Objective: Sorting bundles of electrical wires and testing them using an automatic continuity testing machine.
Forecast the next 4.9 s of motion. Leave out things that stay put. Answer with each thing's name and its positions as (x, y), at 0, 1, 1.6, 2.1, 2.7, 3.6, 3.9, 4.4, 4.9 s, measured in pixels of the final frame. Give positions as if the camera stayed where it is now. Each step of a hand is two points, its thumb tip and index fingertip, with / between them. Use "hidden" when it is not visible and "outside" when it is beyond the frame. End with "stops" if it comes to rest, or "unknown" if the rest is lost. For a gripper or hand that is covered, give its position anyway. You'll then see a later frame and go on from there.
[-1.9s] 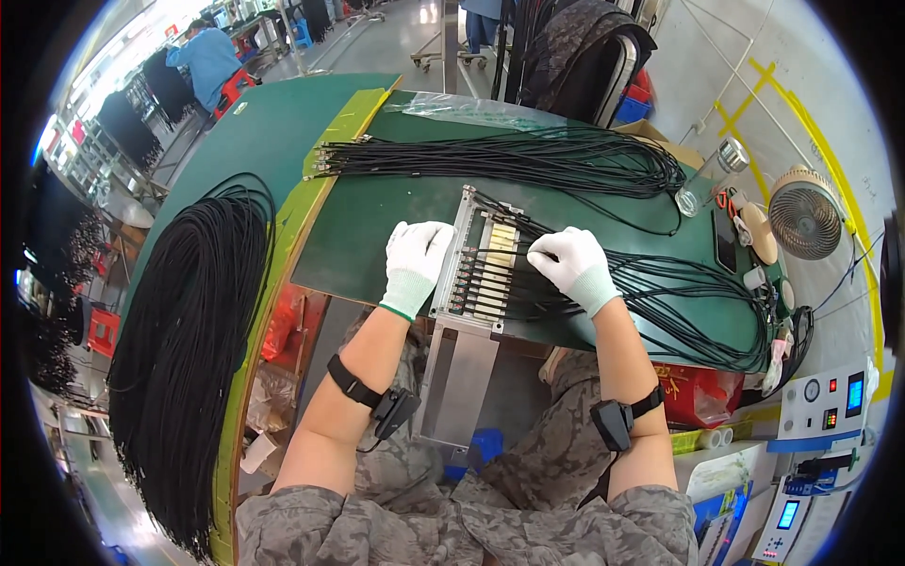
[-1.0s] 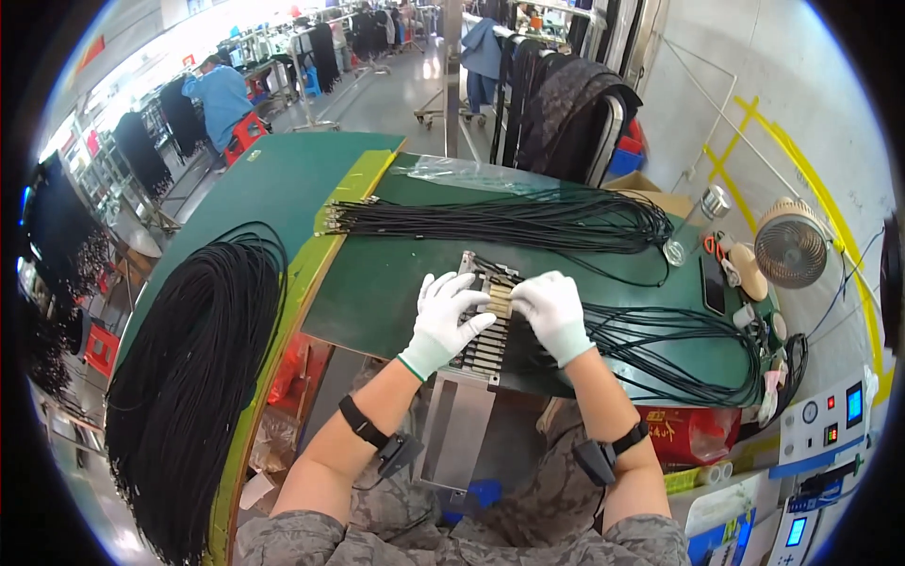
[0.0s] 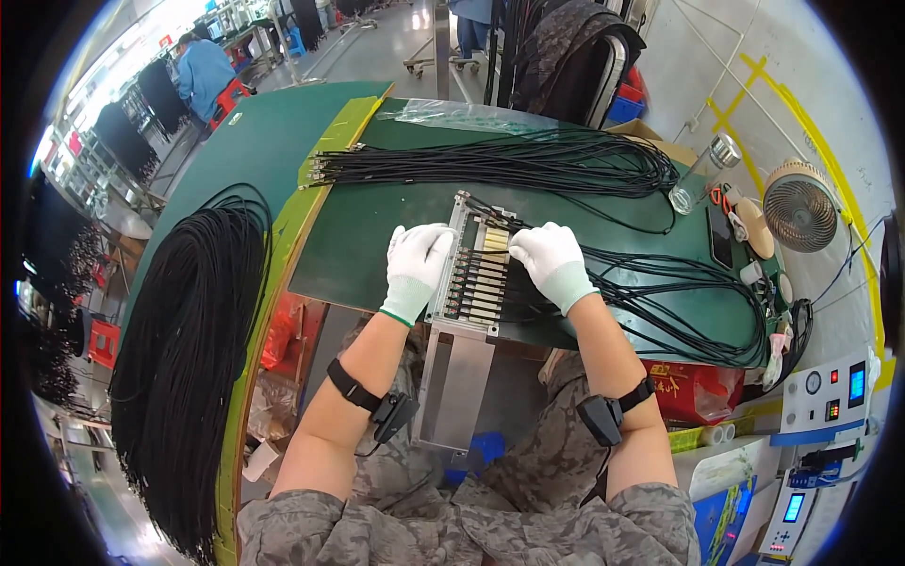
black cable with metal plug: hidden (520, 211) (493, 242) (504, 237) (505, 237) hidden hidden hidden hidden
left hand: (452, 239)/(454, 238) outside (475, 237)/(473, 237) (439, 227)/(442, 226) (436, 229)/(440, 227) (449, 239)/(458, 222) (449, 233)/(457, 218) (464, 234)/(470, 220) (476, 235)/(479, 220)
right hand: (512, 250)/(518, 250) (547, 222)/(547, 213) (494, 247)/(496, 238) (515, 241)/(517, 238) (513, 239)/(517, 238) (508, 249)/(510, 245) (559, 258)/(559, 257) (627, 362)/(643, 354) (535, 456)/(531, 454)

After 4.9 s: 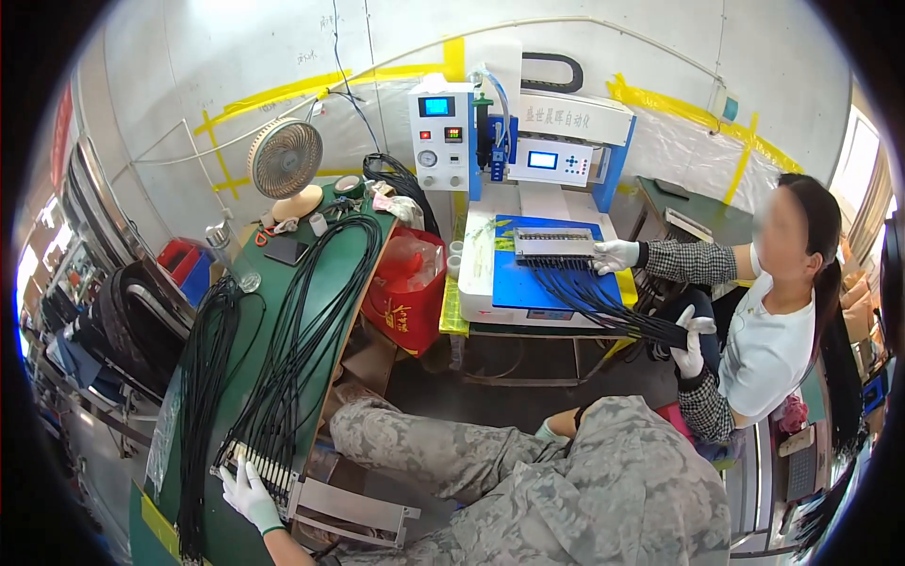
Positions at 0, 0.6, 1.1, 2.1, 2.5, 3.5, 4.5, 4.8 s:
left hand: (247, 468)/(238, 462) (247, 460)/(239, 454) (248, 457)/(238, 449) (241, 464)/(231, 456) (240, 464)/(231, 456) (235, 480)/(227, 462) (229, 491)/(223, 478) (227, 493)/(222, 479)
right hand: (465, 435)/(465, 437) (433, 387)/(432, 388) (394, 356)/(393, 356) (557, 292)/(512, 233) (359, 412)/(348, 399) (351, 483)/(334, 473) (354, 469)/(341, 453) (356, 471)/(342, 457)

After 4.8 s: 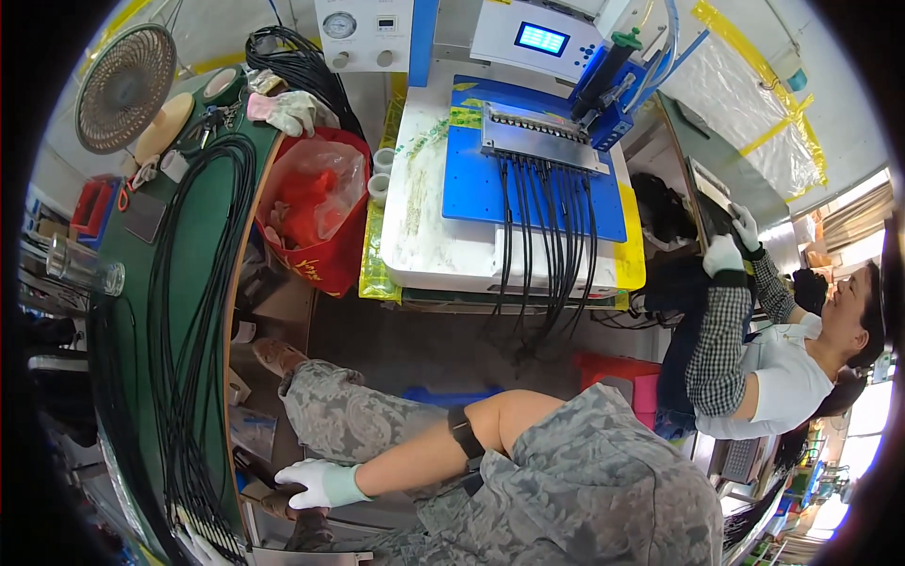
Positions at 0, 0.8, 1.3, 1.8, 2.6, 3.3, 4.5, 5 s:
left hand: (195, 540)/(183, 523) (193, 534)/(180, 513) (197, 536)/(184, 513) (196, 532)/(183, 513) (196, 536)/(183, 520) (188, 519)/(176, 506) (195, 522)/(182, 507) (193, 510)/(181, 498)
right hand: (296, 506)/(277, 479) (568, 209)/(579, 211) (563, 202)/(577, 202) (331, 479)/(328, 463) (295, 501)/(300, 495) (610, 281)/(618, 247) (603, 279)/(621, 248) (539, 184)/(533, 162)

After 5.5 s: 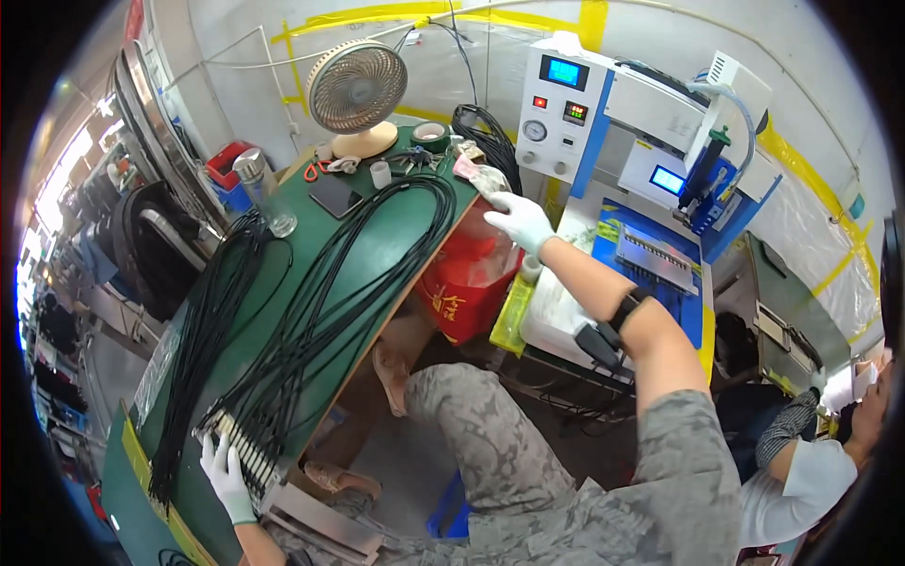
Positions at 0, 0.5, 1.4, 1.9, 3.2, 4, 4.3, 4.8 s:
dirty work glove with pink cuff: (484, 177) (508, 197) (687, 292) (661, 287) (579, 237) (591, 229) stops
left hand: (229, 452)/(222, 437) (239, 463)/(222, 436) (223, 445)/(220, 421) (221, 447)/(217, 425) (597, 235)/(593, 241) (577, 217)/(588, 211) stops
right hand: (490, 214)/(492, 197) (516, 206)/(516, 200) (689, 296)/(683, 292) (656, 275)/(647, 266) (666, 382)/(686, 354) (664, 376)/(674, 358) stops

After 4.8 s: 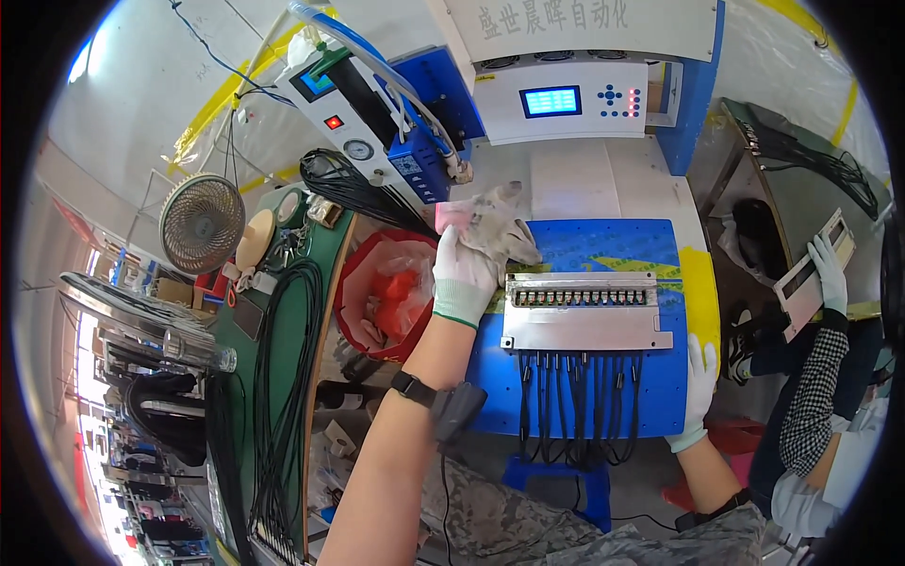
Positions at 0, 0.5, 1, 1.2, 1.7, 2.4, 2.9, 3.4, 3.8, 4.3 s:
left hand: (450, 221)/(474, 200) (451, 222)/(475, 201) (451, 222)/(475, 202) (451, 221)/(475, 202) (449, 221)/(475, 201) (445, 219)/(475, 199) (445, 219)/(473, 200) (446, 208)/(459, 189) (455, 226)/(473, 206) (446, 221)/(469, 200)

